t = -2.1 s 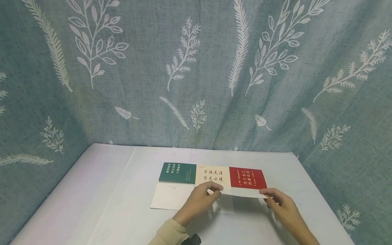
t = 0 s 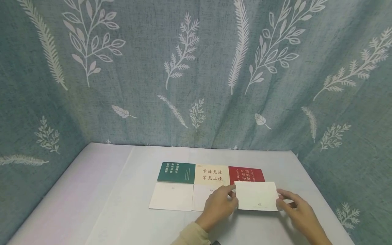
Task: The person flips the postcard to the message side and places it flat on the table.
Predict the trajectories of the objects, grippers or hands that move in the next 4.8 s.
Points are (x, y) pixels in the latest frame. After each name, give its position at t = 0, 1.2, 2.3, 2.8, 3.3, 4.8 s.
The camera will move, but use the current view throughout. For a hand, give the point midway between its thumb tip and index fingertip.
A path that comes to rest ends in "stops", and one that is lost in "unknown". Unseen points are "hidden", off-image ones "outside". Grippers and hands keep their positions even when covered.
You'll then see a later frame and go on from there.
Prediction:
blue postcard with white back: (256, 196) (253, 202) stops
left hand: (229, 191) (228, 199) (207, 185) (179, 173) (157, 167) (155, 169)
right hand: (270, 193) (265, 200) (256, 181) (229, 175) (207, 169) (188, 171)

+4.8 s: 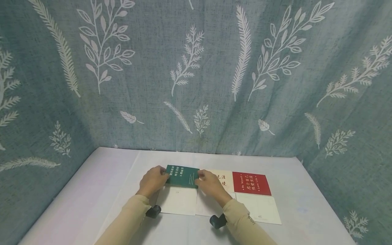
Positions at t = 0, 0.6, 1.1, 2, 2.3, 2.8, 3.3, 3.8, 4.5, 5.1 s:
green postcard with white back: (183, 176) (182, 175) (179, 168) (191, 174) (193, 178) stops
left hand: (161, 172) (160, 169) (158, 163) (169, 171) (170, 175) (172, 177) stops
right hand: (192, 175) (193, 174) (196, 168) (205, 170) (206, 175) (208, 177) stops

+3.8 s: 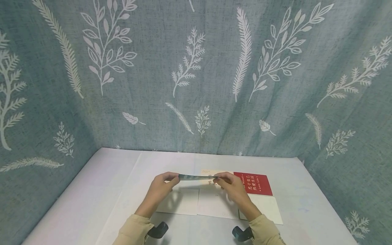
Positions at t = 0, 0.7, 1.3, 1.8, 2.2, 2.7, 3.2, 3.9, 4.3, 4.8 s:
green postcard with white back: (198, 178) (199, 179) (197, 180) (194, 179) (191, 178) (188, 173) (182, 168) (182, 174) (182, 177) (182, 178)
left hand: (175, 177) (175, 177) (175, 176) (171, 174) (167, 173) (164, 168) (159, 164) (161, 170) (161, 173) (161, 174)
right hand: (211, 177) (211, 177) (210, 178) (208, 178) (206, 178) (201, 173) (195, 168) (196, 173) (196, 174) (195, 177)

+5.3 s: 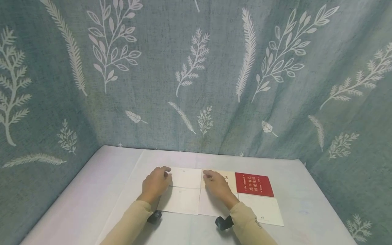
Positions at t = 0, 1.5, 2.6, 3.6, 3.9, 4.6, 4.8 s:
left hand: (165, 173) (196, 180) (196, 185) (198, 184) (199, 180) (198, 176) (198, 176)
right hand: (199, 173) (233, 175) (230, 179) stops

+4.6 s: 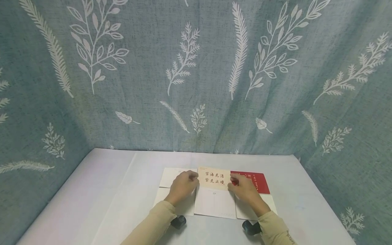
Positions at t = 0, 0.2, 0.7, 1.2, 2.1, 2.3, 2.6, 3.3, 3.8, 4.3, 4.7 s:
cream postcard with calligraphy: (214, 178) (215, 178) (214, 178) (212, 174) (209, 167) (209, 170) (209, 178) (211, 183) stops
left hand: (193, 177) (193, 177) (192, 175) (191, 172) (185, 169) (185, 171) (186, 176) (188, 180) stops
right hand: (224, 179) (224, 179) (224, 179) (224, 177) (222, 167) (222, 170) (222, 177) (224, 182) stops

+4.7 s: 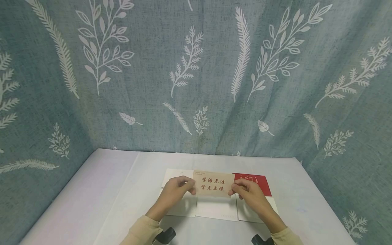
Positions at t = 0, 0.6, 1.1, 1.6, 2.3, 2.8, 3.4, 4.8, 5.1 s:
cream postcard with calligraphy: (213, 184) (213, 182) (212, 183) (212, 184) (213, 186) (212, 184) (213, 177) (216, 169) (217, 169)
left hand: (190, 181) (190, 178) (189, 179) (188, 179) (188, 179) (189, 177) (187, 169) (192, 163) (192, 164)
right hand: (226, 185) (224, 184) (226, 183) (226, 181) (224, 184) (226, 179) (227, 173) (228, 169) (229, 170)

